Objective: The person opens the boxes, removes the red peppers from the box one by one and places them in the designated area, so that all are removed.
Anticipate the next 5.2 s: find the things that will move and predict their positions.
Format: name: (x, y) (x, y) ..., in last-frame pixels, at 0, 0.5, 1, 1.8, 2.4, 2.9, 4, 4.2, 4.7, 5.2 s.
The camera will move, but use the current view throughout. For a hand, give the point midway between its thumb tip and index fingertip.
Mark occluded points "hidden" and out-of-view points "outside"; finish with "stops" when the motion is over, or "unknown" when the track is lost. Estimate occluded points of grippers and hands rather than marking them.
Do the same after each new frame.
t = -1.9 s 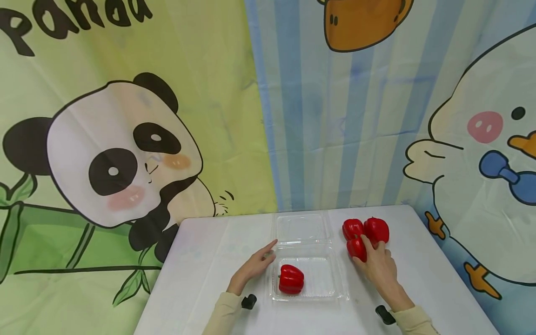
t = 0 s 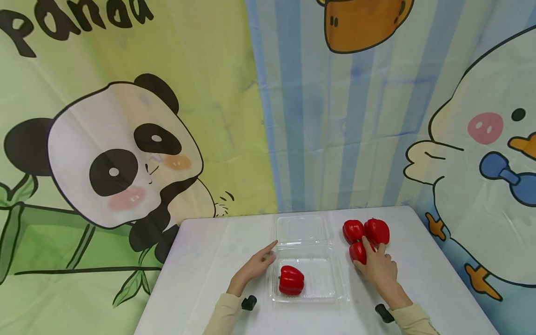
right hand: (359, 255) (358, 255) (356, 253) (349, 255) (338, 255) (323, 259) (307, 271) (304, 274) (295, 282) (290, 286)

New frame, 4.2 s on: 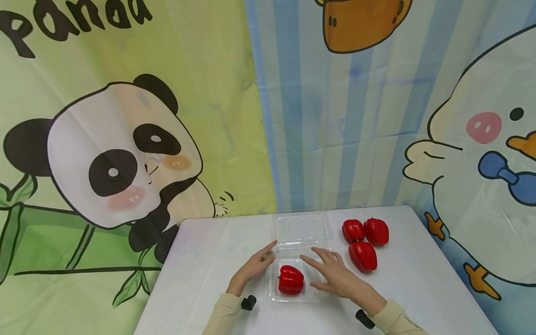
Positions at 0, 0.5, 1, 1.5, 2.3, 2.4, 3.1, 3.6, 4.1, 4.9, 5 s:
right hand: (303, 274) (295, 282) (289, 286) (286, 287) (284, 288) (284, 288) (286, 288) (287, 288) (288, 284) stops

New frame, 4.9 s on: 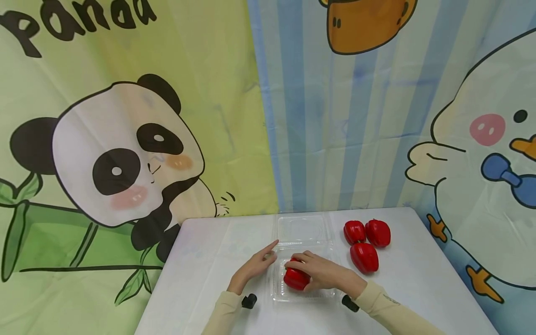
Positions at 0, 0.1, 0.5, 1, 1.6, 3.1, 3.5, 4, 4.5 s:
red bell pepper: (296, 275) (297, 275) (300, 273) (303, 272) (305, 270) (316, 266) (320, 263) (325, 262) (333, 262)
right hand: (292, 282) (292, 282) (295, 280) (298, 278) (301, 276) (313, 272) (318, 269) (322, 268) (329, 268)

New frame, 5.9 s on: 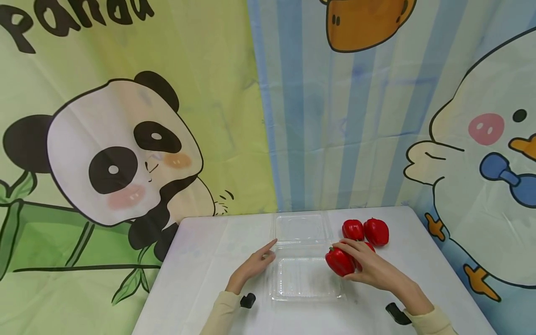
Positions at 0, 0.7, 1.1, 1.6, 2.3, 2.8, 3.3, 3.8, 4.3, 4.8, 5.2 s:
red bell pepper: (341, 261) (349, 262) (354, 262) (362, 260) (373, 257) (380, 253) (386, 251) stops
right hand: (338, 266) (345, 268) (351, 266) (358, 264) (368, 260) (375, 257) (381, 255) stops

